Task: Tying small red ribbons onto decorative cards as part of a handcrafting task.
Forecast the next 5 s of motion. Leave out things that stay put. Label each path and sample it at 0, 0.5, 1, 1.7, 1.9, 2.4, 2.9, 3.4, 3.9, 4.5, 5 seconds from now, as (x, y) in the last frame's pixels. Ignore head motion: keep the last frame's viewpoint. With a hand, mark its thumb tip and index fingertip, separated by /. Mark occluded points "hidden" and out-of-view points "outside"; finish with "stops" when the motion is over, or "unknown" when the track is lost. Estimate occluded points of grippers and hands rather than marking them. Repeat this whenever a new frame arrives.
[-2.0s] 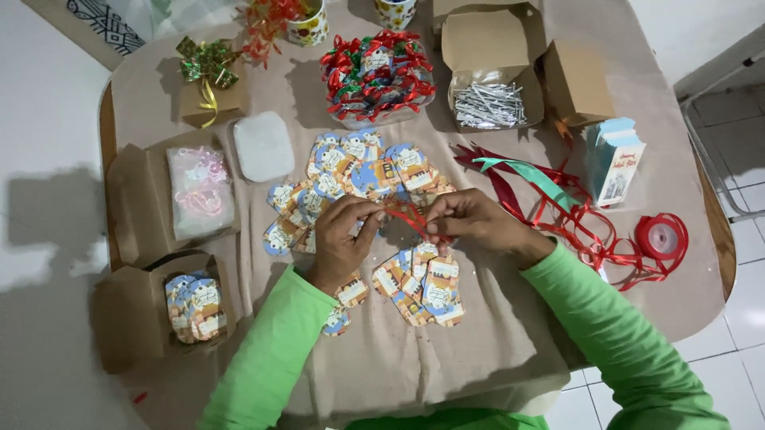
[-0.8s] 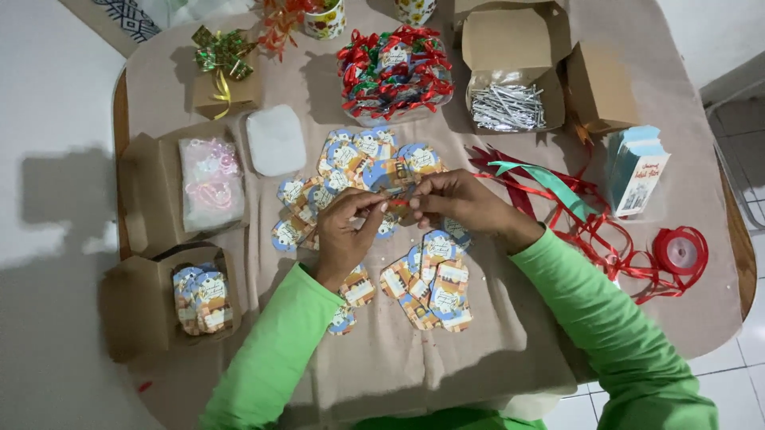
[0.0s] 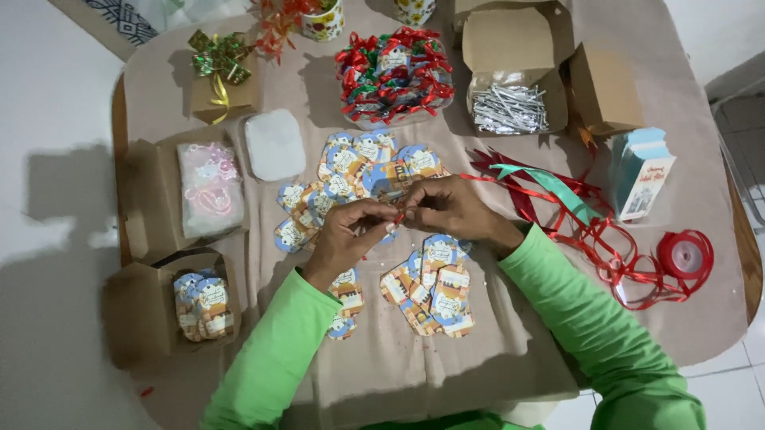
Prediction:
short red ribbon: (398, 217) (395, 222) (396, 212) (395, 210) (393, 213) (392, 204) (394, 196) (394, 198) (393, 210) (393, 216) (392, 219)
left hand: (391, 224)/(396, 213) (389, 223)/(393, 209) (388, 215)/(392, 204) (382, 210)/(384, 188) (382, 210)/(376, 183) (380, 209)/(367, 175) (388, 206)/(389, 199) (396, 212)/(394, 207) (397, 219)/(399, 212) (394, 226)/(396, 221) (393, 229)/(395, 223)
right hand: (406, 216)/(406, 215) (398, 221)/(401, 221) (402, 225)/(398, 219) (398, 222)/(395, 218) (396, 217)/(395, 213) (393, 215)/(394, 212) (398, 200)/(397, 197) (400, 214)/(398, 184) (404, 219)/(400, 188) (405, 224)/(391, 197) (398, 215)/(395, 212)

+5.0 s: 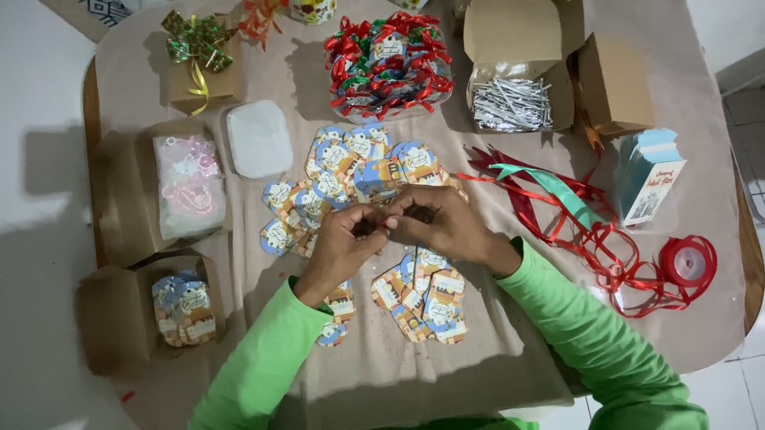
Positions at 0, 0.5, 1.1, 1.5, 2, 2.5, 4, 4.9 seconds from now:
short red ribbon: (384, 225) (389, 221) (387, 220) (391, 220) (400, 220) (399, 219) (395, 215) (378, 207)
left hand: (385, 233)/(387, 228) (384, 235)/(389, 230) (383, 233)/(388, 226) (396, 232)/(393, 203) (393, 227)/(400, 217) (389, 223)/(394, 217) (382, 221)/(387, 213) (366, 211)/(371, 210)
right hand: (389, 222)/(386, 219) (394, 221)/(395, 222) (394, 227)/(392, 218) (399, 223)/(396, 205) (405, 227)/(401, 206) (404, 224)/(400, 202) (554, 96)/(544, 104) (381, 221)/(392, 206)

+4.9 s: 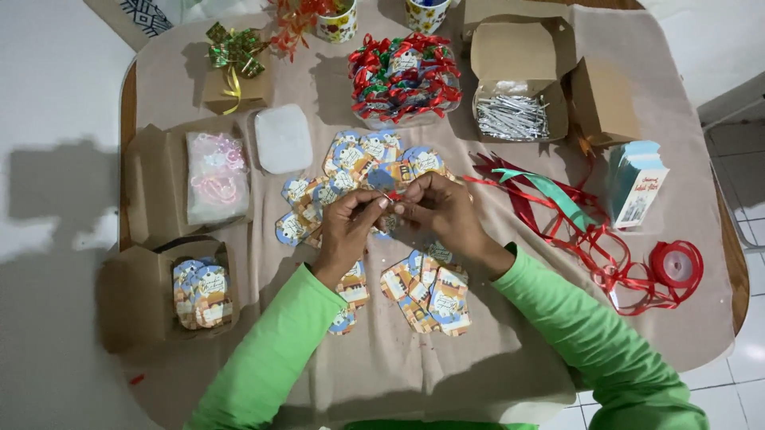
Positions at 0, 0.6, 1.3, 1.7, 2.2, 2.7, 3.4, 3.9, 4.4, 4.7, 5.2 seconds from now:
short red ribbon: (393, 197) (395, 198) (394, 202) (390, 203) (387, 204) (394, 206) hidden hidden (406, 216) (389, 209) (399, 209)
silver twist tie: (385, 195) (386, 194) (387, 199) (385, 198) (377, 193) (384, 191) (394, 207) (392, 203) (414, 231) (403, 214) (402, 210)
left hand: (382, 200)/(386, 200) (385, 200)/(389, 202) (386, 204)/(388, 205) (387, 204)/(388, 208) (381, 200)/(387, 208) (395, 204)/(397, 206) (391, 203)/(390, 202) (390, 210)/(388, 206) (402, 218)/(410, 214) (387, 208)/(392, 206) (399, 204)/(401, 198)
right hand: (396, 209)/(406, 196) (392, 211)/(399, 189) (384, 214)/(386, 198) (394, 205)/(389, 198) (399, 205)/(396, 203) (401, 202)/(392, 198) (399, 205)/(392, 199) (402, 210)/(398, 208) (409, 216)/(409, 226) (402, 206)/(399, 201) (404, 212)/(399, 219)

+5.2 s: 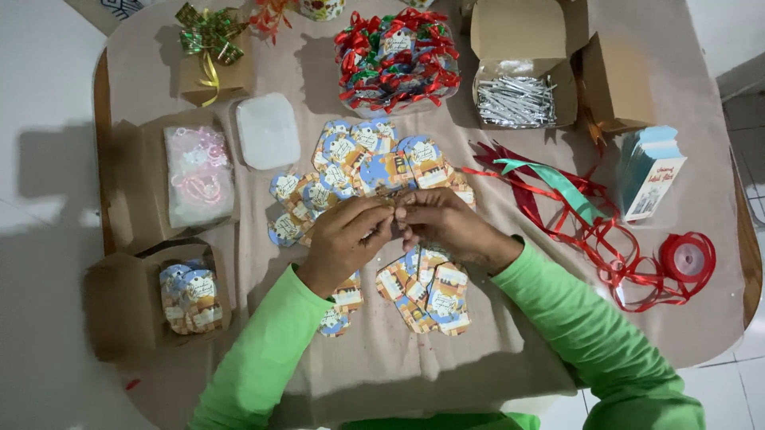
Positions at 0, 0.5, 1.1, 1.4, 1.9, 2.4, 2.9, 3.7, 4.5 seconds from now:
short red ribbon: (396, 213) (387, 207) (389, 209) (390, 213) (389, 214) (380, 207) (375, 202) (366, 194) (364, 194)
silver twist tie: (398, 214) (386, 198) (387, 196) (389, 198) (393, 198) (390, 192) hidden hidden (382, 193)
blue and orange decorative card: hidden hidden hidden hidden hidden hidden (427, 201) (383, 217) (399, 221)
left hand: (394, 209)/(397, 203) (382, 210)/(383, 203) (381, 209)/(388, 204) (384, 212)/(386, 207) (383, 208)/(388, 204) (375, 203)/(380, 202) (370, 196)/(375, 192) (360, 191)/(366, 188) (356, 191)/(364, 191)
right hand: (401, 214)/(396, 221) (391, 209)/(390, 211) (392, 210)/(389, 212) (396, 210)/(393, 213) (391, 212)/(388, 209) (397, 207)/(391, 203) (439, 206)/(437, 180) (393, 237)/(384, 225) (407, 191)/(398, 185)

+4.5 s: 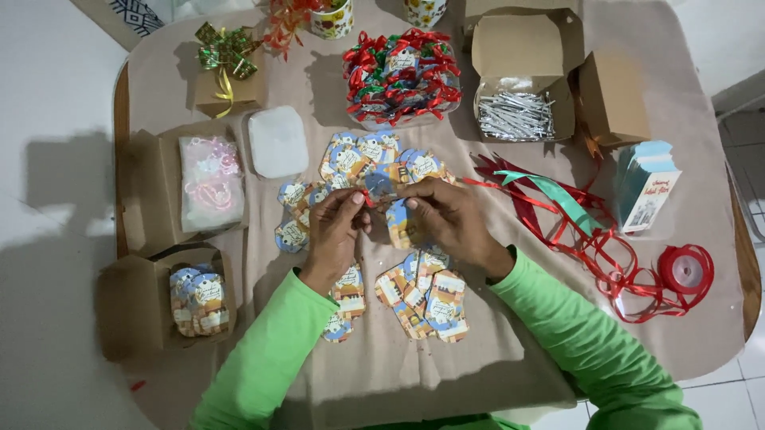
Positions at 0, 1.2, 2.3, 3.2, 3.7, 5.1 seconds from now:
short red ribbon: (367, 199) (379, 209) (389, 217) (391, 219) (389, 232) (390, 225)
silver twist tie: (385, 198) (392, 204) (395, 202) (398, 202) hidden (398, 237)
blue and orange decorative card: (400, 225) (393, 238) (409, 236) (408, 238) (404, 254) (404, 251)
left hand: (360, 197)/(367, 197) (370, 207)/(377, 207) (381, 211)/(387, 206) (384, 212)/(390, 207) (384, 225)/(390, 224) (390, 220)/(392, 221)
right hand: (409, 197)/(400, 191) (402, 217)/(409, 204) (398, 215)/(389, 210) (398, 214)/(389, 209) (396, 228)/(396, 225) (394, 224)/(396, 235)

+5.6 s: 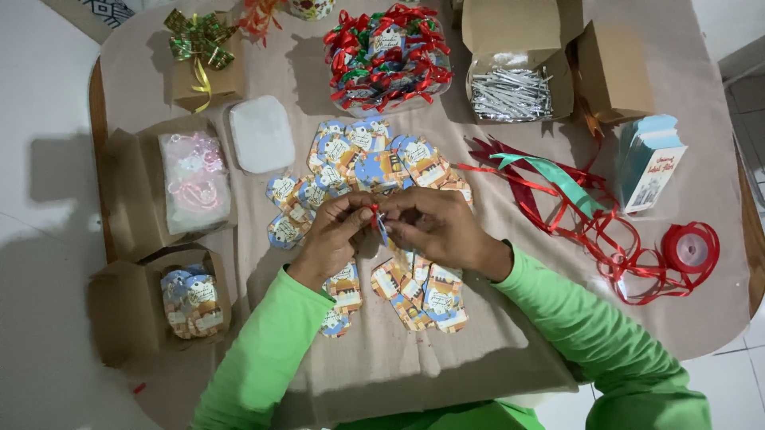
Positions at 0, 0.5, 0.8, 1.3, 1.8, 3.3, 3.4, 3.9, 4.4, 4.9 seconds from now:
short red ribbon: (374, 214) (377, 215) (379, 216) (389, 225) (377, 218) (384, 208) (383, 206) (385, 202) (386, 207) (381, 203)
silver twist tie: (380, 221) (387, 227) (391, 230) (398, 236) (383, 226) (392, 208) (391, 208) hidden hidden hidden
blue and orange decorative card: (384, 233) (390, 244) (390, 240) (401, 242) (391, 242) (398, 232) (397, 231) (401, 230) (403, 235) (399, 229)
right hand: (385, 224)/(381, 207) (388, 220)/(380, 220) (388, 226)/(381, 217) (394, 219)/(401, 231) (385, 224)/(381, 210) (391, 201)/(385, 211) (391, 201)/(386, 208) (391, 201)/(387, 199) (391, 204)/(386, 207) (394, 201)/(393, 208)

